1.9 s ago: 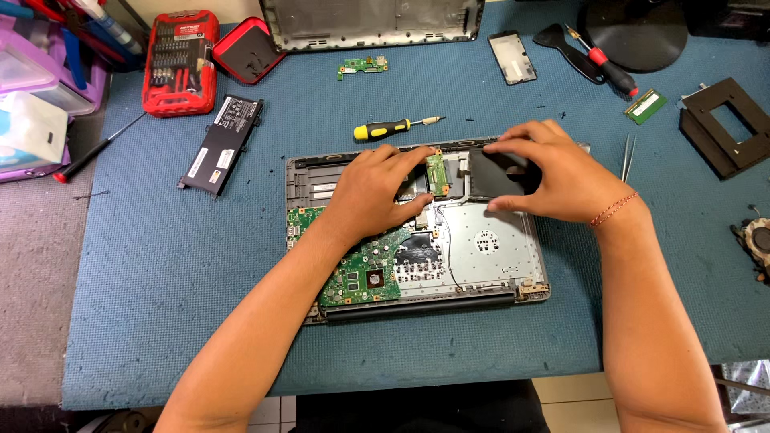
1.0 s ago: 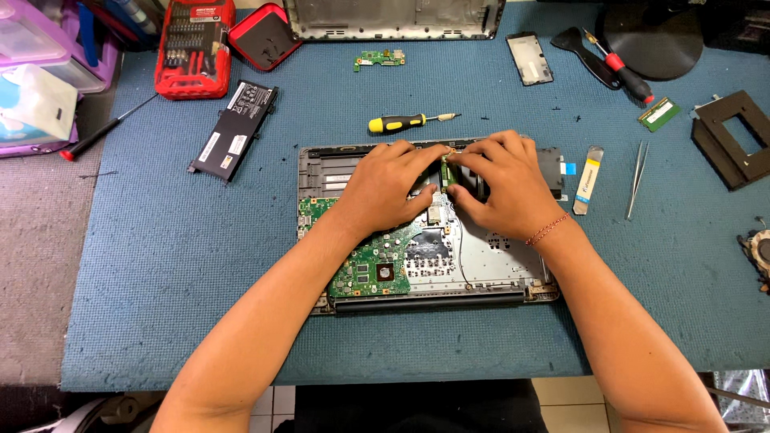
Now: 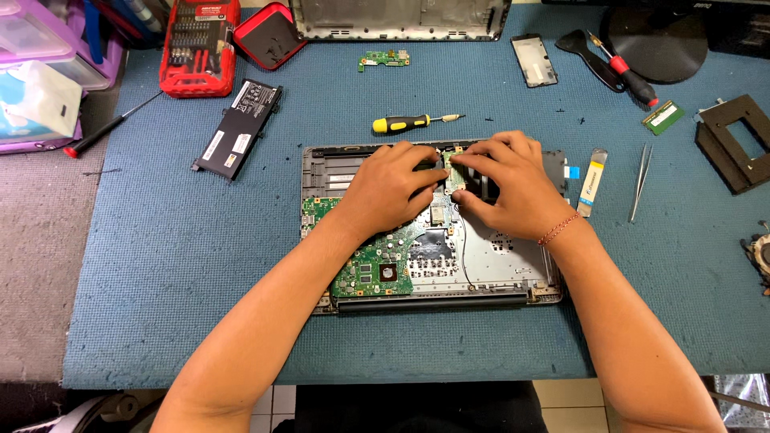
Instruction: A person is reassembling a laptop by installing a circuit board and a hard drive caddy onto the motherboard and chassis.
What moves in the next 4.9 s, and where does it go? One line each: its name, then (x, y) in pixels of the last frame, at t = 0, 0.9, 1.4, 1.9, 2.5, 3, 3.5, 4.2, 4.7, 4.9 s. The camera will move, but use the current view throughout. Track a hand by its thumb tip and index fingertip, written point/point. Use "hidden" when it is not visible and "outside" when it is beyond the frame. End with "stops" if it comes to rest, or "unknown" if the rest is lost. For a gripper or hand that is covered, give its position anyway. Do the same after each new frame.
small green connector circuit board: (455, 172) (454, 173) (454, 173) (455, 172) (456, 172) (455, 172) (455, 173) (470, 162) stops
left hand: (434, 183)/(441, 177) (436, 184)/(446, 177) (437, 183)/(444, 179) (437, 184)/(444, 179) (437, 185)/(445, 180) (437, 185)/(445, 180) (436, 184)/(444, 182) (448, 188)/(449, 142) stops
right hand: (459, 194)/(457, 163) (458, 197)/(458, 165) (460, 196)/(458, 165) (475, 186)/(461, 163) (469, 186)/(461, 163) (468, 187)/(461, 164) (472, 187)/(461, 160) (487, 149)/(481, 163) stops

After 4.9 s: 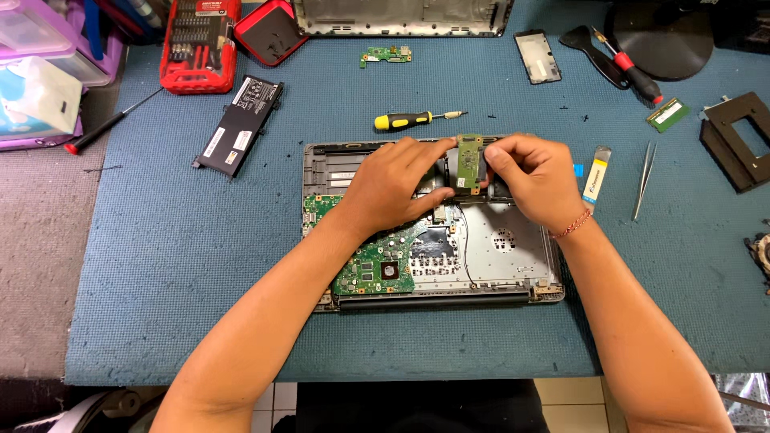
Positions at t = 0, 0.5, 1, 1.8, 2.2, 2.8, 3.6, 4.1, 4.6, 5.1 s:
small green connector circuit board: (469, 165) (464, 170) (465, 168) (468, 170) (465, 172) (458, 168) (461, 166) (463, 167) (465, 169) (451, 144)
left hand: (453, 189)/(451, 139) (456, 196)/(452, 131) (454, 193)/(453, 132) (462, 201)/(458, 142) (462, 205)/(456, 143) (457, 196)/(453, 141) (457, 194)/(454, 142) (450, 187)/(462, 142) (448, 194)/(459, 140) (445, 179)/(442, 123)
right hand: (489, 149)/(479, 165) (484, 157)/(473, 172) (490, 162)/(473, 157) (484, 159)/(481, 166) (479, 160)/(478, 175) (464, 170)/(472, 145) (460, 176)/(473, 139) (461, 175)/(472, 150) (464, 181)/(475, 144) (525, 219)/(513, 138)

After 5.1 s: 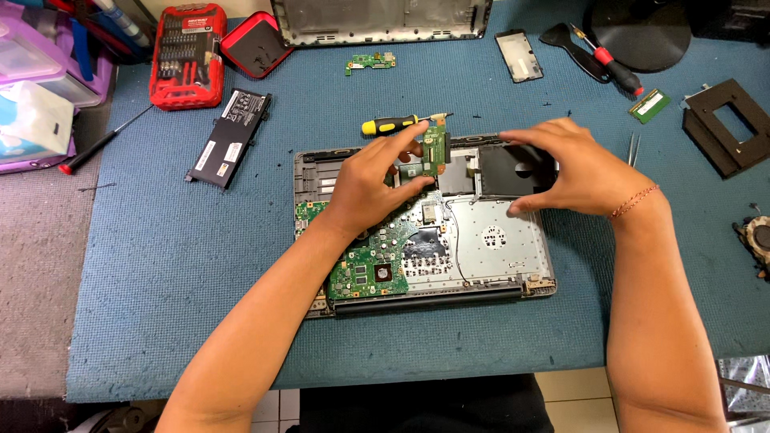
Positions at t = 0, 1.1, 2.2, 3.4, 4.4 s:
small green connector circuit board: (436, 147) (434, 150) (410, 140) (409, 149) (409, 150)
black hard drive caddy with blue ribbon tab: (515, 170) (492, 161) (493, 164) (470, 165) (473, 168)
left hand: (431, 182)/(424, 127) (431, 180)/(423, 123) (404, 170)/(396, 118) (407, 166)/(401, 126) (409, 167)/(403, 126)
right hand: (513, 216)/(497, 138) (521, 152)/(508, 107) (498, 194)/(472, 174) (462, 190)/(461, 157) (469, 195)/(469, 175)

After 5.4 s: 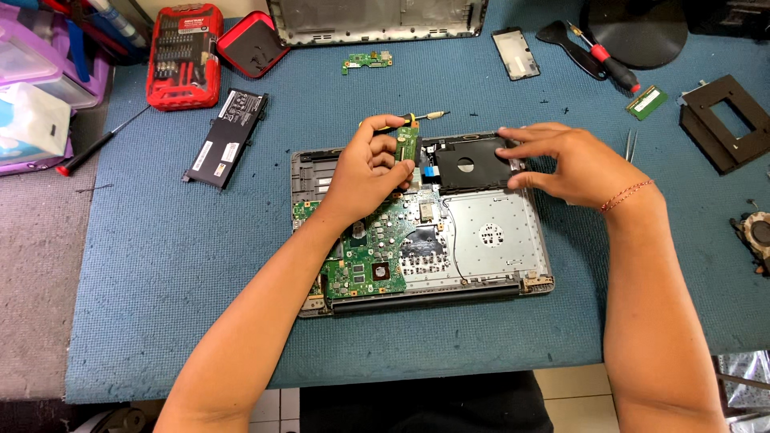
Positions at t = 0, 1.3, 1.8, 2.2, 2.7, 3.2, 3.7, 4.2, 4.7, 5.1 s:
small green connector circuit board: (408, 147) (407, 150) (413, 152) (415, 156) (422, 161) (433, 169) (437, 168) (444, 158) (436, 169) (442, 165)
black hard drive caddy with blue ribbon tab: (474, 165) (465, 166) (526, 110) (583, 104) (551, 121) stops
left hand: (409, 163)/(402, 126) (410, 164)/(402, 128) (411, 162)/(407, 130) (416, 168)/(420, 141) (410, 164)/(415, 125) (429, 180)/(428, 161) (430, 177)/(426, 148) (410, 160)/(412, 135) (407, 163)/(419, 137) (411, 154)/(427, 138)
right hand: (513, 187)/(498, 157) (434, 188)/(433, 180) (542, 125)/(539, 114) (564, 88)/(569, 91) (483, 145)/(480, 132) (451, 163)/(445, 157) (448, 164)/(445, 156) (456, 165)/(454, 159) (449, 174)/(445, 158) (454, 170)/(452, 142)

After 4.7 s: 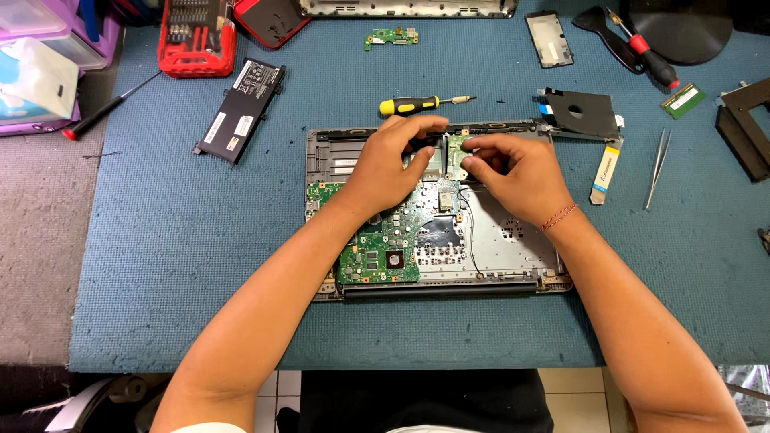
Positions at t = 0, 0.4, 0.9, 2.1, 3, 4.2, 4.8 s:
small green connector circuit board: (457, 156) (464, 153) (462, 149) (466, 131) (465, 145) stops
left hand: (429, 148)/(444, 121) (434, 139)/(452, 123) (443, 136)/(450, 132) (444, 130)/(449, 130) (450, 140)/(444, 138) (444, 133)/(446, 133) (445, 137)/(439, 132)
right hand: (470, 162)/(468, 146) (476, 158)/(477, 129) (486, 165)/(474, 149) (464, 130)/(474, 126) (470, 135)/(473, 148) stops

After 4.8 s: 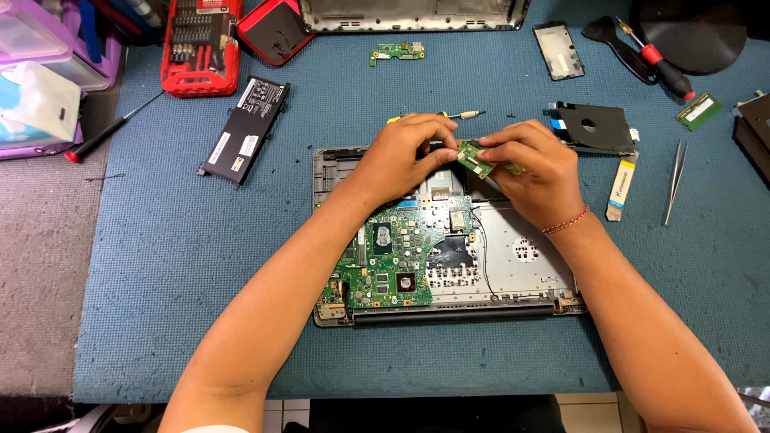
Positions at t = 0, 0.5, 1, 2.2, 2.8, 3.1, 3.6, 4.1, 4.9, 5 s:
small green connector circuit board: (479, 160) (476, 159) (470, 159) (464, 150) (470, 153) (471, 152) (483, 150) (483, 154) (468, 165) (471, 165)
left hand: (454, 155)/(448, 150) (453, 159)/(455, 154) (449, 159)/(452, 154) (452, 156)/(446, 150) (451, 168)/(459, 131) (457, 165)/(464, 121) (453, 158)/(467, 127) (452, 158)/(461, 138) stops
right hand: (478, 154)/(482, 161) (485, 150)/(482, 161) (481, 155)/(479, 164) (470, 155)/(473, 168) (482, 144)/(487, 158) (480, 169)/(474, 148) (488, 160)/(485, 136) (481, 160)/(483, 144) (474, 182)/(476, 164) (478, 186)/(479, 166)

